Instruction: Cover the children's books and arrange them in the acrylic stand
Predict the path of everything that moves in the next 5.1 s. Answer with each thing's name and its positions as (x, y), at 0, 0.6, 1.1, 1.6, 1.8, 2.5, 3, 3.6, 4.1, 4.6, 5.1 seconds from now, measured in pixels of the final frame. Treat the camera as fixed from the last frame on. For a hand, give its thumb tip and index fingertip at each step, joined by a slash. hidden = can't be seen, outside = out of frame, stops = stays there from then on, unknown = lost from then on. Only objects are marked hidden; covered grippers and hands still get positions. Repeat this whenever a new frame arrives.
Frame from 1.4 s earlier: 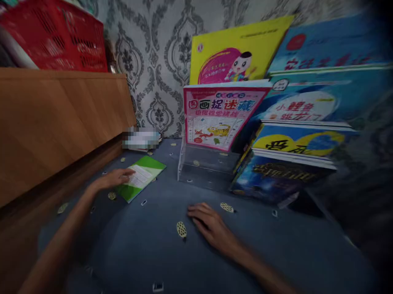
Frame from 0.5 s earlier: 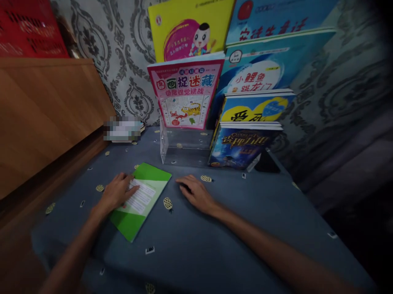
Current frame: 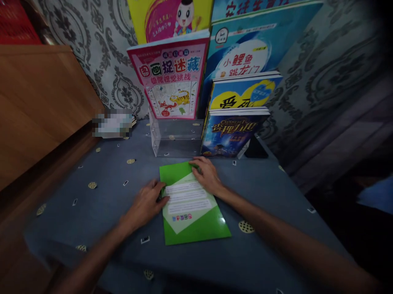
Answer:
left hand: (165, 195)/(166, 188) (171, 176)/(173, 171) (172, 177)/(173, 170) (172, 177)/(174, 170) (183, 178)/(186, 171) (199, 182)/(210, 179) (201, 188)/(212, 191) (212, 210)/(220, 212) (164, 167)/(171, 168) (166, 168)/(171, 170) (179, 174)/(176, 174)
right hand: (193, 168)/(187, 164) (174, 181)/(169, 174) (198, 173)/(194, 163) (206, 168)/(196, 163) (208, 164)/(199, 159) (208, 166)/(199, 161) (207, 168)/(199, 162) (207, 168)/(199, 164) (184, 181)/(175, 181) (189, 181)/(183, 172) (204, 175)/(195, 167)

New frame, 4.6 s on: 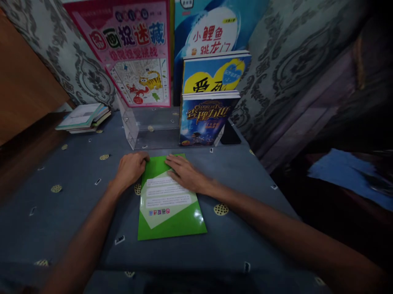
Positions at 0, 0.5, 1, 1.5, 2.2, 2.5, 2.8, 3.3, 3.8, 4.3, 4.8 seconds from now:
green children's picture book: (168, 194) (165, 195) (148, 196) (147, 195) (148, 195) (152, 188) (154, 184) (154, 183) (154, 184) (157, 185) (158, 187)
left hand: (142, 160)/(149, 162) (156, 165)/(154, 165) (168, 171)/(177, 164) (169, 179)/(183, 173) (150, 204)/(157, 189) (159, 195)/(161, 180) (163, 192)/(163, 178) (164, 201)/(177, 195) (170, 228)/(179, 210) (189, 210)/(189, 192) (164, 208)/(174, 195)
right hand: (167, 172)/(162, 163) (182, 164)/(173, 157) (189, 156)/(180, 151) (188, 160)/(179, 155) (177, 175)/(174, 174) (179, 173)/(172, 167) (178, 173)/(172, 163) (176, 178)/(172, 165) (175, 183)/(171, 165) (178, 178)/(169, 170) (185, 195)/(175, 181)

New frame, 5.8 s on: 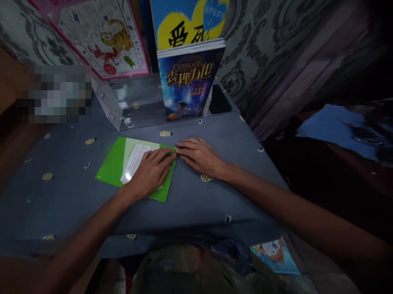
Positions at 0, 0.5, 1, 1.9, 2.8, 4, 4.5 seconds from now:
left hand: (169, 165)/(177, 156) (159, 186)/(172, 182) (159, 204)/(166, 194) (163, 204)/(165, 195) (167, 190)/(160, 181) (132, 184)/(141, 177) (133, 184)/(142, 175)
right hand: (180, 155)/(169, 153) (180, 157)/(171, 153) (173, 180)/(166, 179) (175, 168)/(166, 167) (177, 172)/(166, 162) (171, 176)/(162, 172) (176, 165)/(162, 162)

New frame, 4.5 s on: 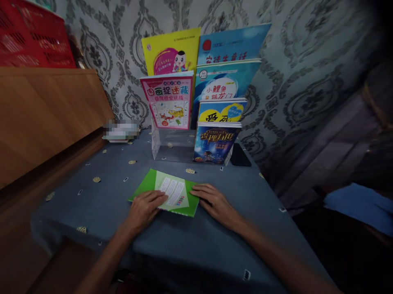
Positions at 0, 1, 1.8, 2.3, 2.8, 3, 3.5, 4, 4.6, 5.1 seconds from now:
green children's picture book: (168, 193) (171, 198) (178, 166) (176, 188) (177, 194) (177, 194) (177, 194) (177, 196) (178, 194) (179, 191)
left hand: (159, 203)/(168, 197) (159, 206)/(169, 196) (154, 174)/(154, 178) (160, 179)/(156, 171) (159, 181)/(160, 180) (161, 174)/(164, 172) (164, 172)/(169, 168) (165, 171)/(168, 167) (191, 176)/(195, 173) (195, 202)/(201, 205)
right hand: (198, 198)/(187, 192) (200, 195)/(191, 188) (181, 179)/(181, 181) (193, 200)/(196, 198) (190, 203)/(196, 198) (190, 203)/(195, 197) (178, 185)/(171, 178) (195, 174)/(188, 169) (197, 175)/(189, 168) (192, 178)/(189, 168)

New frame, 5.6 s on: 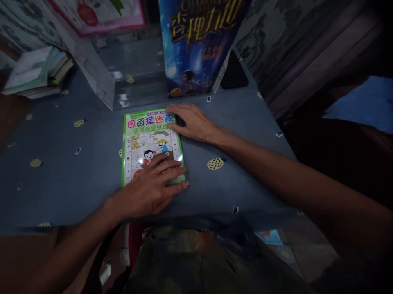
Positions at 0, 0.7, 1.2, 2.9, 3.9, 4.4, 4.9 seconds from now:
green children's picture book: (153, 149) (151, 152) (148, 150) (143, 140) (122, 110) stops
left hand: (174, 190)/(190, 187) (123, 200)/(136, 193) (122, 200)/(135, 194) (113, 118)/(115, 116) unknown
right hand: (169, 126)/(163, 113) (168, 127)/(162, 119) (129, 218)/(119, 184) (160, 121)/(160, 108) (160, 119)/(156, 122) (160, 123)/(158, 127) (160, 123)/(156, 126)

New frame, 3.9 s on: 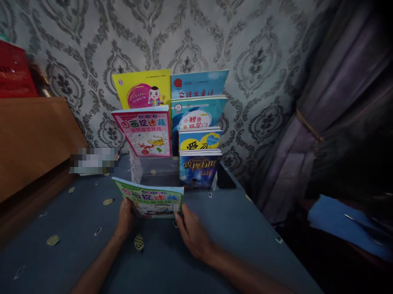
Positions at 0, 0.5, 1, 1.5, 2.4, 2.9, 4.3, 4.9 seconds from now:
green children's picture book: (152, 201) (149, 199) (148, 200) (151, 200) (153, 201) (154, 200) (143, 139) (142, 115)
right hand: (176, 212)/(172, 214) (176, 216)/(174, 219) (176, 216)/(172, 217) (176, 215)/(172, 216) (176, 215)/(171, 212) (176, 213)/(172, 212) (161, 149)/(161, 149) (164, 127)/(163, 127)

